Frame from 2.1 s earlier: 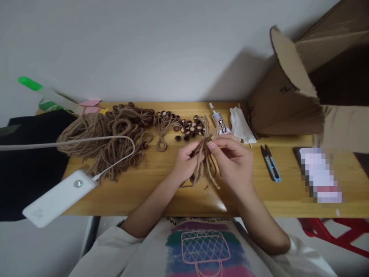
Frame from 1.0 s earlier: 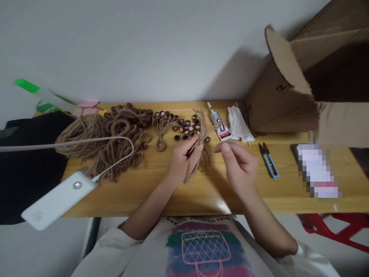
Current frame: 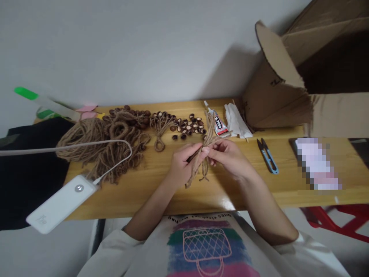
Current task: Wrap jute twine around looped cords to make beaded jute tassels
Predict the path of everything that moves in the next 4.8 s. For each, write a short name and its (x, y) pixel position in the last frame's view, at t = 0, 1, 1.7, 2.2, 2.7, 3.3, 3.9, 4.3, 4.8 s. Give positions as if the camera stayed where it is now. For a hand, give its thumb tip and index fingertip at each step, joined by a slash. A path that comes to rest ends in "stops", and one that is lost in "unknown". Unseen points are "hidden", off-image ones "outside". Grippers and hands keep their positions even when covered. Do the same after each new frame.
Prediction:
jute cord tassel bundle: (203, 148) (202, 141) (200, 151) (197, 155) (212, 132) (205, 135) (199, 145) (202, 148) (202, 150)
left hand: (207, 153)/(209, 147) (198, 148)/(199, 140) (200, 145)/(194, 136) (201, 142)/(206, 135) (206, 149)/(207, 132) (201, 143)/(202, 134) (203, 143)/(203, 136) (208, 144)/(209, 140) (209, 147)/(208, 141)
right hand: (200, 152)/(207, 152) (204, 144)/(204, 149) (204, 144)/(204, 150) (206, 145)/(206, 151) (207, 136)/(206, 141) (205, 136)/(207, 146) (218, 141)/(212, 152) (214, 139)/(208, 139) (212, 140)/(209, 139)

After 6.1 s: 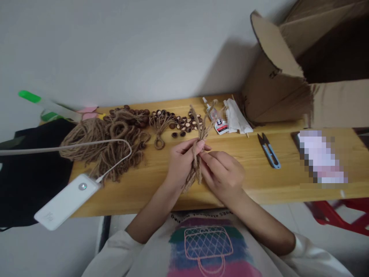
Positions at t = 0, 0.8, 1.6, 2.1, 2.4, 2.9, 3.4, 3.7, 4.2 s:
jute cord tassel bundle: (196, 152) (204, 144) (195, 158) (196, 164) (199, 166) (206, 157) (211, 157) (213, 157) (210, 155)
left hand: (205, 141)/(207, 144) (203, 148)/(207, 142) (203, 159)/(199, 152) (205, 162)/(208, 148) (208, 162)/(214, 149) (211, 153)/(203, 142) (206, 154)/(205, 161) (210, 152)/(206, 162) (207, 143)/(203, 150)
right hand: (201, 160)/(197, 154) (209, 146)/(207, 150) (207, 161)/(202, 166) (204, 160)/(202, 158) (207, 159)/(207, 161) (206, 144)/(204, 144) (207, 142)/(204, 146) (208, 142)/(206, 147) (209, 141)/(204, 145)

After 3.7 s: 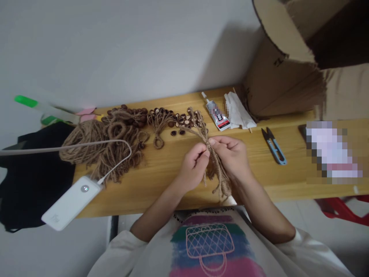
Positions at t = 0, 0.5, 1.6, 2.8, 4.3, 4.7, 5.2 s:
jute cord tassel bundle: (213, 156) (210, 154) (215, 162) (208, 147) (204, 160) (205, 149) (205, 132)
left hand: (209, 151)/(206, 161) (207, 141)/(203, 148) (216, 158)/(222, 165) (208, 150)/(209, 140) (207, 157)/(210, 131) (204, 148)/(202, 134) (200, 142)/(206, 126)
right hand: (207, 140)/(205, 145) (209, 139)/(203, 143) (222, 155)/(221, 155) (211, 144)/(210, 146) (212, 145)/(211, 148) (208, 139)/(212, 144) (204, 130)/(203, 136)

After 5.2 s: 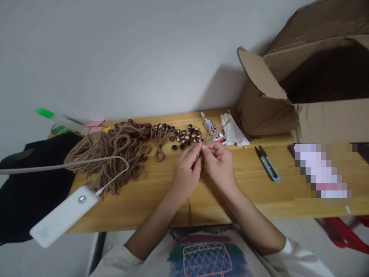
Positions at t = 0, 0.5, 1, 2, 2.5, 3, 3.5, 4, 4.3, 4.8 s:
jute cord tassel bundle: (203, 148) (188, 150) (189, 156) (181, 155) (179, 156) (182, 156) (188, 150) (191, 151) (191, 151) (193, 156)
left hand: (199, 157)/(205, 143) (191, 145)/(189, 136) (190, 151)/(193, 142) (183, 148)/(185, 141) (181, 146)/(184, 143) (187, 149)/(189, 147) (183, 154)/(189, 143) (186, 154)/(191, 143) (185, 154)/(191, 143) (187, 159)/(195, 148)
right hand: (202, 146)/(202, 151) (193, 169)/(182, 169) (198, 137)/(197, 135) (188, 157)/(178, 148) (180, 163)/(178, 152) (195, 159)/(190, 157) (187, 154)/(190, 159) (194, 150)/(198, 160) (192, 158)/(193, 165) (194, 166)/(197, 174)

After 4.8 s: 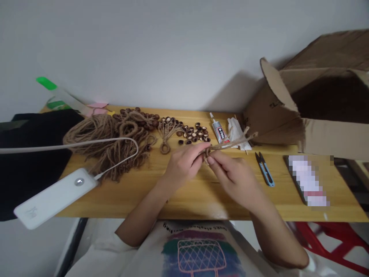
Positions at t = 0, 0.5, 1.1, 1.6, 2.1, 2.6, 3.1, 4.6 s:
jute cord tassel bundle: (208, 152) (207, 156) (208, 156) (206, 166) (207, 176) (210, 157) (214, 146) (214, 165)
left hand: (201, 153)/(212, 144) (210, 157)/(210, 149) (210, 159)/(211, 151) (216, 162)/(209, 157) (214, 168)/(222, 143) (202, 148)/(203, 145) (210, 152)/(211, 138) (223, 174)/(218, 167)
right hand: (208, 161)/(208, 168) (219, 156)/(215, 167) (224, 152)/(220, 164) (218, 155)/(218, 166) (218, 167)/(208, 165) (221, 150)/(218, 148) (216, 142)/(212, 145) (220, 155)/(220, 160)

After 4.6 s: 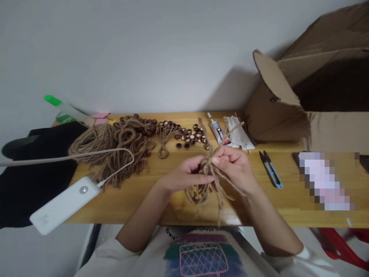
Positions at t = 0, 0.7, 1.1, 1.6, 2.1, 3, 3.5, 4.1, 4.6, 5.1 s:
jute cord tassel bundle: (206, 169) (202, 164) (199, 164) (201, 172) (197, 169) (201, 167) (199, 167) (200, 168) (199, 170) (192, 171)
left hand: (216, 179)/(213, 171) (205, 152)/(204, 164) (203, 151)/(202, 160) (204, 155)/(207, 166) (200, 152)/(201, 162) (206, 155)/(205, 169) (202, 153)/(204, 165) (203, 153)/(209, 161) (203, 155)/(210, 164) (201, 154)/(204, 158)
right hand: (211, 159)/(214, 164) (202, 155)/(204, 159) (209, 162)/(205, 166) (212, 150)/(212, 153) (209, 157)/(208, 166) (214, 161)/(206, 154) (213, 157)/(211, 157) (204, 175)/(199, 173) (200, 180)/(193, 175) (200, 184)/(193, 175)

